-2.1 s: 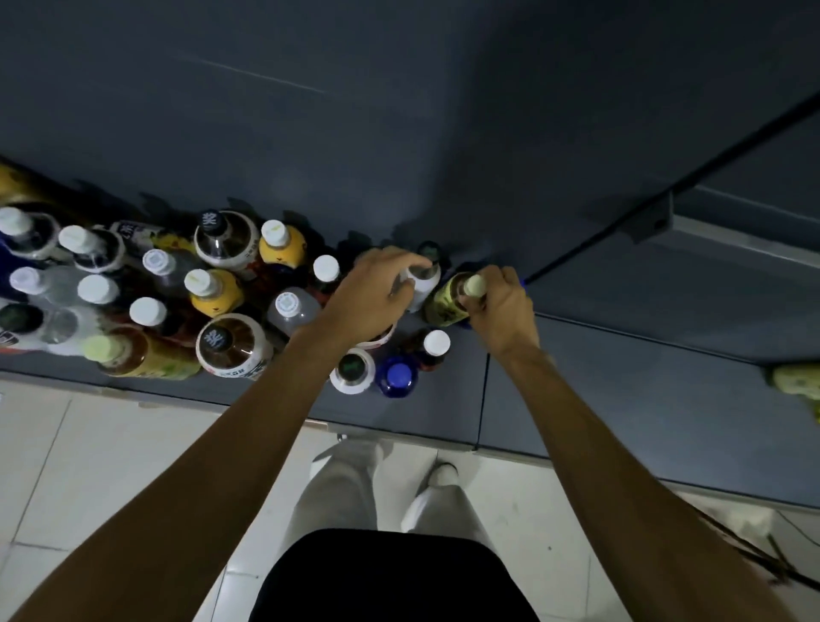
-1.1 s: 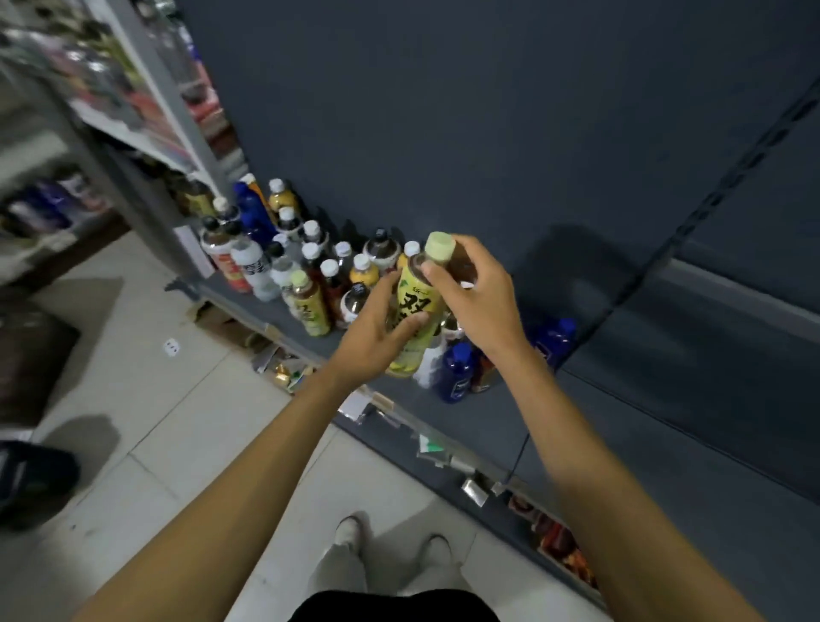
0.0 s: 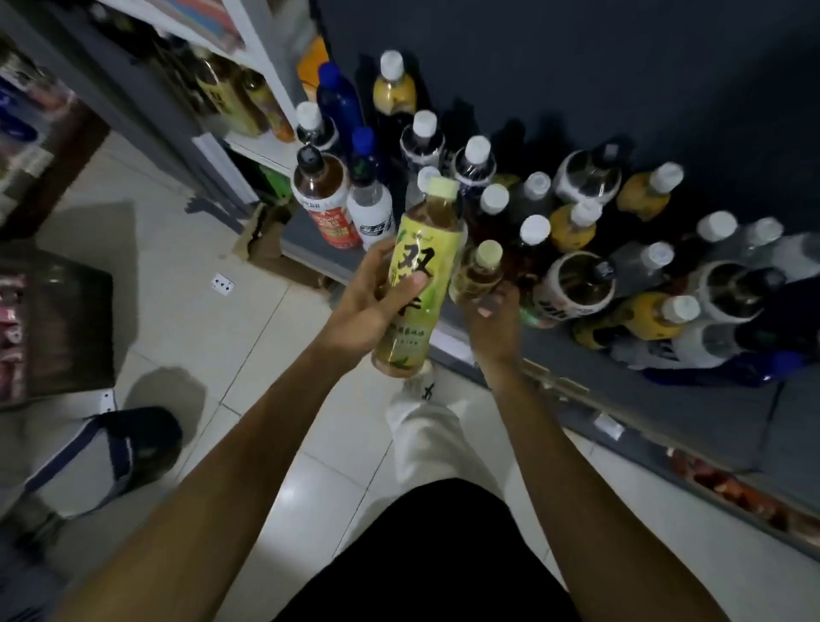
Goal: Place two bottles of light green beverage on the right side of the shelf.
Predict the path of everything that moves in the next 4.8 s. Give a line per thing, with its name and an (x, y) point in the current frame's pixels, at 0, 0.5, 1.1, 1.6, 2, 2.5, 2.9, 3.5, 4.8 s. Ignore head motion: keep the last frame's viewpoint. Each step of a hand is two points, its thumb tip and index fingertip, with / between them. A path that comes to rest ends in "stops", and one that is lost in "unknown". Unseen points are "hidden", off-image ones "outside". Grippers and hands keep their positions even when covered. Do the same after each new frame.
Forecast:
light green tea bottle: (416, 282) (431, 252) (469, 379) outside outside outside outside outside outside
light green tea bottle: (478, 274) (480, 282) (528, 540) outside outside outside outside outside outside
left hand: (423, 275)/(412, 245) (434, 258)/(438, 224) (500, 368)/(519, 351) outside outside outside outside outside outside
right hand: (467, 292)/(484, 286) (453, 289)/(485, 289) (524, 508)/(550, 497) outside outside outside outside outside outside

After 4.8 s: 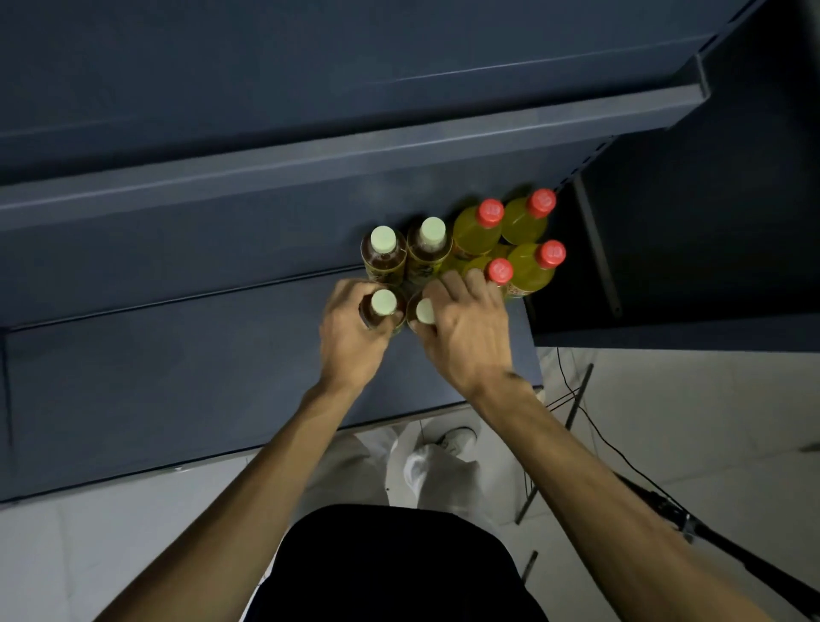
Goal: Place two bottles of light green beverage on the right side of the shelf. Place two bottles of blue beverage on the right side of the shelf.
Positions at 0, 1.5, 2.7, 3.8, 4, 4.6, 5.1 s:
light green tea bottle: (427, 314) (446, 287) stops
left hand: (399, 314)/(386, 294) (320, 348)/(302, 314) outside outside outside outside outside
right hand: (421, 326)/(437, 305) (345, 321)/(345, 297) outside outside outside outside outside

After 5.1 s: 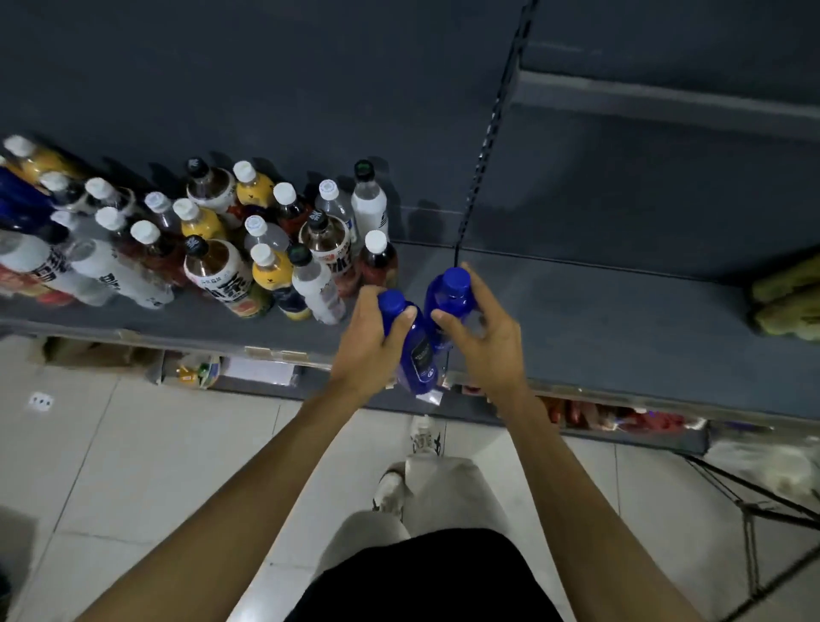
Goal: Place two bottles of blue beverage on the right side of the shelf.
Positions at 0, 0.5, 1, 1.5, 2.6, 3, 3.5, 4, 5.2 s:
blue soda bottle: (410, 344) (555, 436) outside outside outside outside outside outside outside
blue soda bottle: (447, 305) (621, 391) (809, 480) outside outside (777, 266) (761, 270) (766, 274) (766, 274)
left hand: (410, 306)/(398, 303) (609, 326)/(608, 339) outside outside outside outside (809, 251)/(806, 235) (793, 246)/(802, 241) (394, 550)/(408, 504)
right hand: (437, 315)/(462, 269) (701, 375)/(690, 344) outside outside outside outside outside outside (508, 444)/(497, 451)

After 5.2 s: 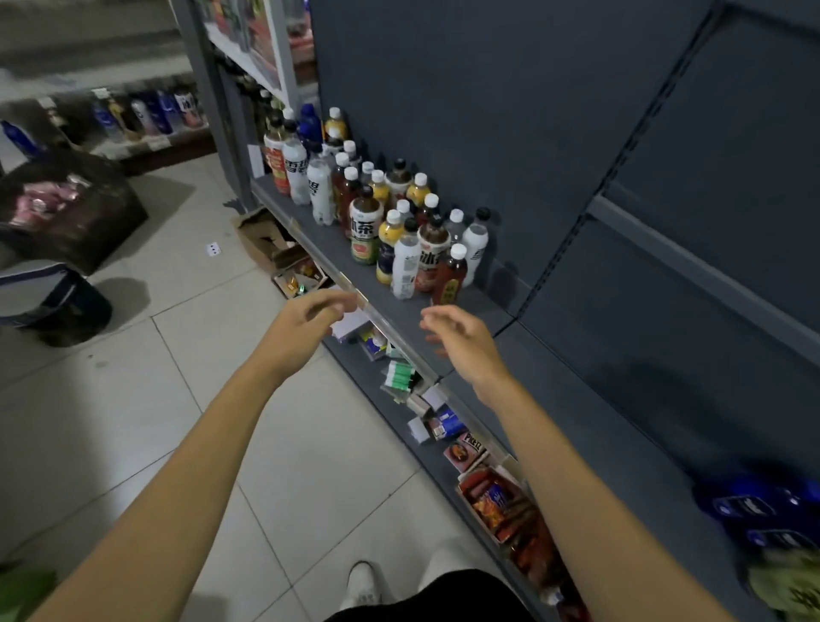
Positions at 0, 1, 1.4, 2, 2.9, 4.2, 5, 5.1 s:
blue soda bottle: (310, 127) (310, 127) (310, 127) (310, 127) (315, 122) (306, 72) (280, 77) (273, 89)
blue soda bottle: (309, 140) (309, 140) (309, 140) (309, 140) (310, 140) (303, 81) (283, 81) (273, 92)
left hand: (339, 302)/(361, 294) (235, 140)/(247, 126) (202, 92)/(215, 80) (252, 74)/(261, 64) (303, 110)/(315, 108) (298, 52)/(307, 45) (286, 36)/(295, 45) (280, 39)/(296, 61)
right hand: (427, 315)/(419, 312) (281, 135)/(273, 131) (241, 91)/(238, 89) (293, 94)/(299, 92) (295, 124)/(314, 130) (298, 63)/(309, 66) (300, 40)/(304, 49) (294, 48)/(297, 57)

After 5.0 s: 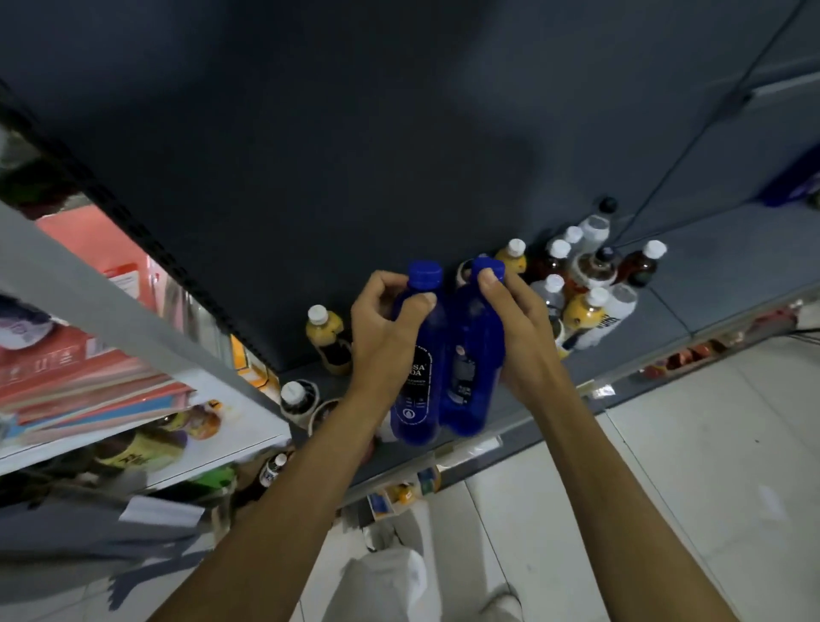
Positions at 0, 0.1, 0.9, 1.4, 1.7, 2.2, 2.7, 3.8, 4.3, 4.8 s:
blue soda bottle: (418, 357) (460, 380) (815, 515) outside outside outside outside outside outside outside
blue soda bottle: (473, 349) (518, 376) outside outside outside outside outside outside outside outside
left hand: (432, 295)/(425, 290) (475, 306)/(479, 301) outside outside outside outside outside outside outside outside
right hand: (480, 270)/(462, 277) (521, 285)/(498, 293) outside outside outside outside outside outside outside outside

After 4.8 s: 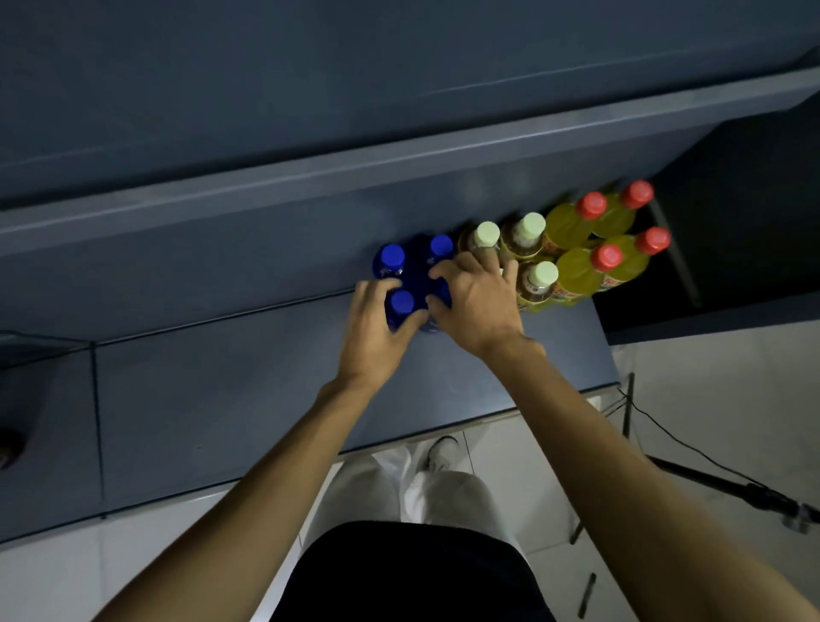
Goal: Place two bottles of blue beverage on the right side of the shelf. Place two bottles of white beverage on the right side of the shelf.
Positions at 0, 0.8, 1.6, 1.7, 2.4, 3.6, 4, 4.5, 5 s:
left hand: (421, 314)/(402, 286) outside outside outside outside outside outside outside outside
right hand: (431, 290)/(436, 263) (19, 578)/(5, 572) outside outside outside outside outside outside outside

